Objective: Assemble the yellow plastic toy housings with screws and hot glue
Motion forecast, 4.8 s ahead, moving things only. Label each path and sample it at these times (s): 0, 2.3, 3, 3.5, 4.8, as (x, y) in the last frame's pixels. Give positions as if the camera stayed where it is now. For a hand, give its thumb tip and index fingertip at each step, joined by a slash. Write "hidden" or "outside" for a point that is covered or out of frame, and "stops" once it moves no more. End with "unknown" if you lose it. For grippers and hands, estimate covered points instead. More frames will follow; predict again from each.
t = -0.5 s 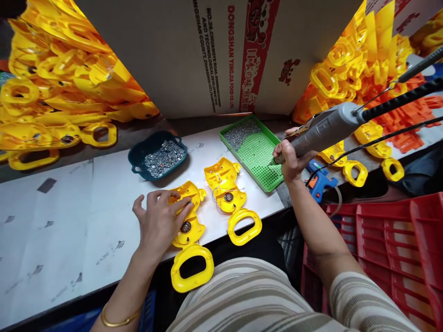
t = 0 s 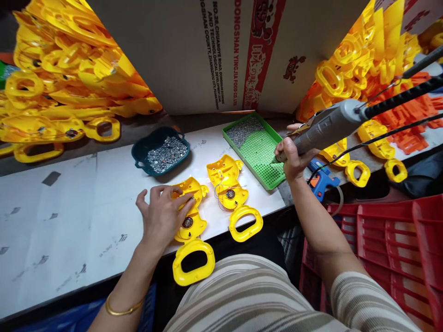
grey electric screwdriver: (328, 128) hidden (288, 154) (305, 158) (319, 191)
yellow toy housing with loop handle: (190, 227) (172, 234) (178, 222) stops
yellow toy housing with loop handle and side tab: (232, 194) (232, 194) (232, 196) (234, 197) (240, 202)
left hand: (189, 197)/(191, 197) (190, 203)/(190, 202) (223, 193)/(221, 179) (223, 181)/(225, 179) (231, 183)/(230, 184)

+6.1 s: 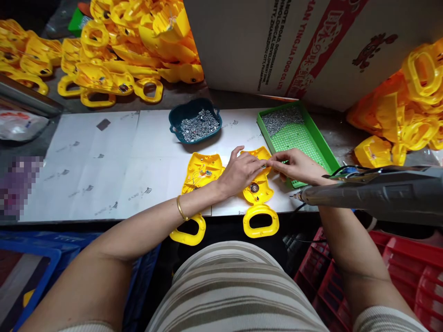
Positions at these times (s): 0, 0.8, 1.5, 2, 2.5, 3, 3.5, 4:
grey electric screwdriver: (384, 193) (391, 182) (387, 184) (390, 171) outside outside (426, 128) (401, 150)
left hand: (261, 169)/(267, 166) (255, 168)/(256, 164) (257, 168)/(258, 164) (259, 168)/(261, 164) stops
right hand: (268, 163)/(272, 170) (338, 197)/(344, 158) (360, 184)/(360, 164) (353, 177)/(353, 155) (408, 155)/(405, 141) (363, 136)/(360, 130) (354, 136)/(351, 133) (382, 144)/(374, 133)

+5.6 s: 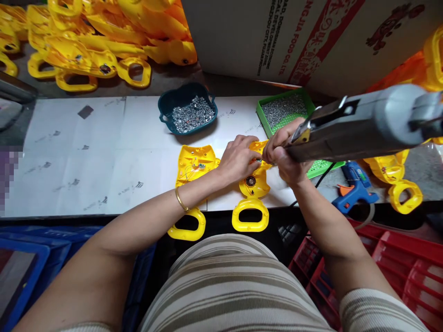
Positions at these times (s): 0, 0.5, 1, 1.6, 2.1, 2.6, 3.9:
grey electric screwdriver: hidden (415, 156) (352, 164) (367, 172) (409, 221) (381, 226) (354, 256)
yellow toy housing with loop handle: (192, 180) (192, 180) (196, 189) (216, 182) stops
left hand: (258, 161)/(260, 158) (259, 161)/(261, 157) (198, 214)/(203, 170) (227, 201)/(228, 159) (201, 124)/(197, 119) (192, 109)/(195, 111) (249, 215)/(251, 211)

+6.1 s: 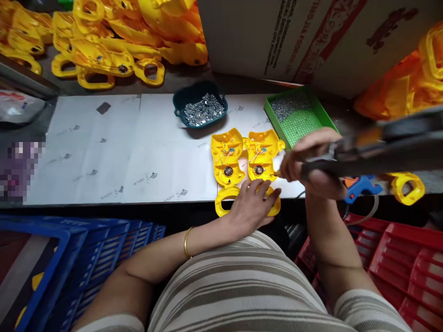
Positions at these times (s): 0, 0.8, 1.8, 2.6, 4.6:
grey electric screwdriver: hidden (340, 185) (354, 190) (332, 193) (324, 153)
left hand: (274, 220)/(279, 194) (214, 115)/(214, 114) (255, 198)/(258, 190) (255, 195)/(258, 193) (263, 211)/(273, 197)

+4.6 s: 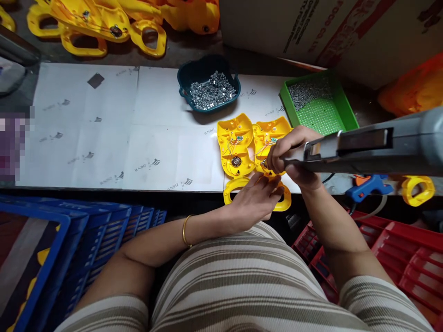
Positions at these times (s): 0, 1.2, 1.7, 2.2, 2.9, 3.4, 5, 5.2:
grey electric screwdriver: (374, 149) (382, 190) (386, 194) (406, 175) (383, 172) (374, 168) hidden (351, 128)
left hand: (269, 203)/(281, 190) (220, 100)/(219, 93) (217, 92)/(218, 91) (245, 161)/(250, 156) (252, 179)/(259, 164) (254, 182)/(263, 162) (248, 178)/(234, 147) (249, 181)/(235, 150)
right hand: (283, 170)/(280, 153) (361, 201)/(349, 174) (358, 207)/(344, 178) (382, 194)/(368, 159) (344, 186)/(329, 155) (338, 184)/(312, 158) unknown

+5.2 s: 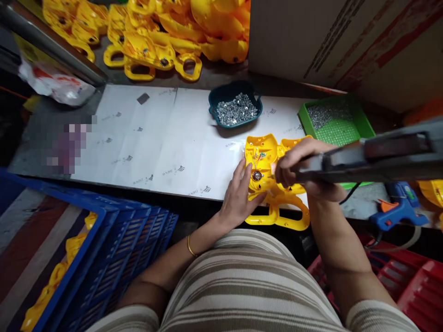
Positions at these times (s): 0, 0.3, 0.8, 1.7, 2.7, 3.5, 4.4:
grey electric screwdriver: (374, 159) (409, 174) (401, 193) (416, 211) (391, 207) (379, 198) (354, 172)
left hand: (265, 195)/(254, 165) (241, 139)/(242, 133) (237, 118)/(238, 118) (271, 188)/(271, 181) (270, 192)/(275, 193) (271, 196)/(276, 197) (263, 193)/(243, 159)
right hand: (305, 187)/(287, 167) (374, 199)/(352, 170) (374, 211)/(352, 183) (410, 224)/(389, 190) (389, 221)/(361, 186) (364, 215)/(337, 186) (321, 185)/(308, 164)

